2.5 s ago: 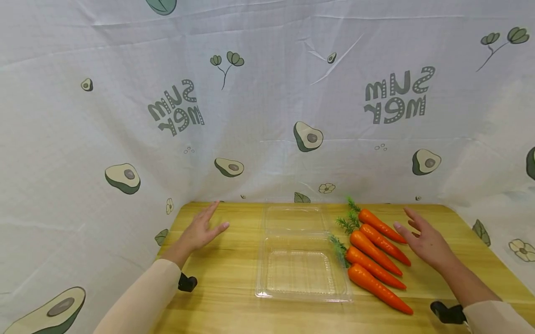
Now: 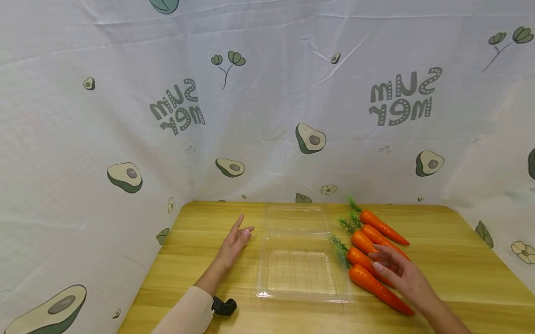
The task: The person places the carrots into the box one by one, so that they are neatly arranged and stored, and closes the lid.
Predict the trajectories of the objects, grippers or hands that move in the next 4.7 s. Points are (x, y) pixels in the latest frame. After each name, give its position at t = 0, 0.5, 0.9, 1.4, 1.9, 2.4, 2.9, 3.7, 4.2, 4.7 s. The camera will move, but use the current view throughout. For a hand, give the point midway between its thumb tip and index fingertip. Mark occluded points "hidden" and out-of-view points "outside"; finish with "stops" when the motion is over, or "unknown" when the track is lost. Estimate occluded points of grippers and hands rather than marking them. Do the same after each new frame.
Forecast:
orange carrot with green leaves: (376, 288) (376, 288) (372, 287) (373, 288) (373, 288) (372, 287) (377, 285) (386, 280) (388, 275) (379, 270)
left hand: (254, 223) (260, 227) (268, 233) (272, 233) (273, 233) (274, 237) stops
right hand: (385, 256) (377, 272) (372, 280) (372, 282) (369, 283) (369, 282) (377, 280) (388, 273) (390, 268) (380, 265)

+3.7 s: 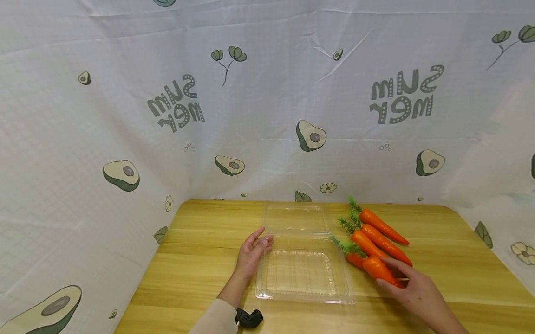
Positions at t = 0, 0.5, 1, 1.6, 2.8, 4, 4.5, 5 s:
orange carrot with green leaves: (387, 277) (389, 273) (380, 268) (363, 259) (341, 259) (328, 266) (323, 268) (316, 275)
right hand: (389, 271) (391, 266) (381, 263) (362, 254) (340, 255) (327, 263) (322, 266) (313, 276)

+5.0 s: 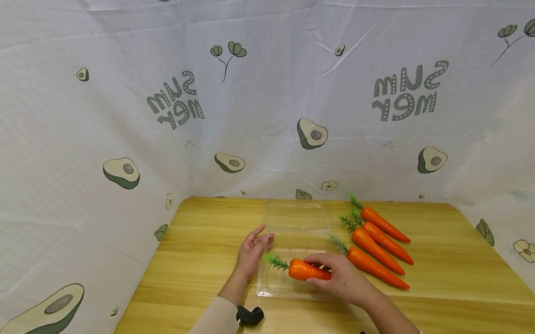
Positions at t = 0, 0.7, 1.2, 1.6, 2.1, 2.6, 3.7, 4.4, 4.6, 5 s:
orange carrot with green leaves: (317, 274) (309, 279) (306, 287) stops
orange carrot with green leaves: (374, 266) (374, 266) (374, 266) (374, 266) (374, 266) (374, 266) (375, 267) (377, 260) (378, 259) (379, 252)
right hand: (314, 275) (304, 282) (304, 284) (307, 276) (336, 248) (361, 243) (375, 266) (380, 259) (381, 257) (383, 251)

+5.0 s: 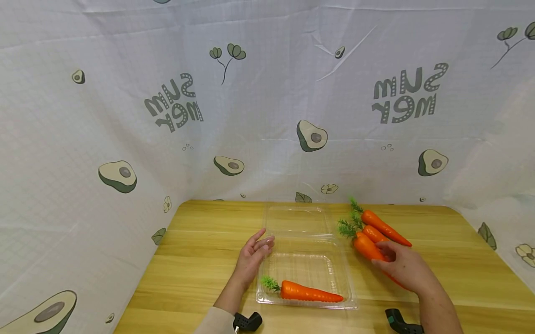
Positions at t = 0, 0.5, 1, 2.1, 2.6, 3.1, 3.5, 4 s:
orange carrot with green leaves: (379, 258) (375, 252) (365, 248) (349, 250) (338, 255) (329, 260) (322, 263) (314, 270)
right hand: (384, 256) (381, 248) (371, 248) (354, 251) (343, 256) (334, 261) (326, 265) (317, 273)

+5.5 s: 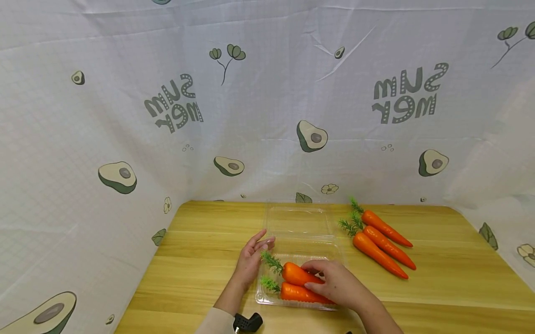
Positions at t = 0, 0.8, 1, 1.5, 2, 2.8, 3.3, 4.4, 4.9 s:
orange carrot with green leaves: (378, 254) (378, 254) (378, 254) (378, 254) (371, 249) (372, 256) (371, 254) (351, 245) (338, 249)
right hand: (311, 283) (331, 259) (342, 250) (368, 244) (380, 246) (380, 253) (379, 250) (360, 246) (348, 252)

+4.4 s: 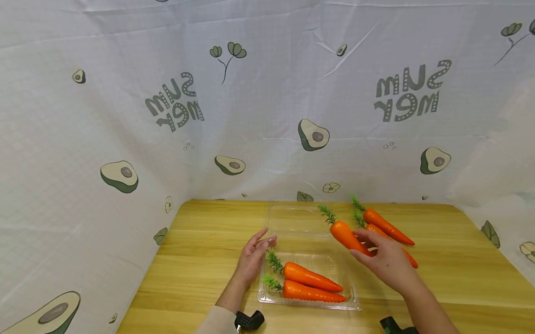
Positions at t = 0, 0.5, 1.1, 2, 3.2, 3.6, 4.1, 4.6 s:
orange carrot with green leaves: (354, 244) (340, 247) (330, 254) (316, 263) stops
right hand: (362, 245) (350, 250) (339, 257) (323, 267) (335, 253) (353, 248) (372, 249) (391, 245)

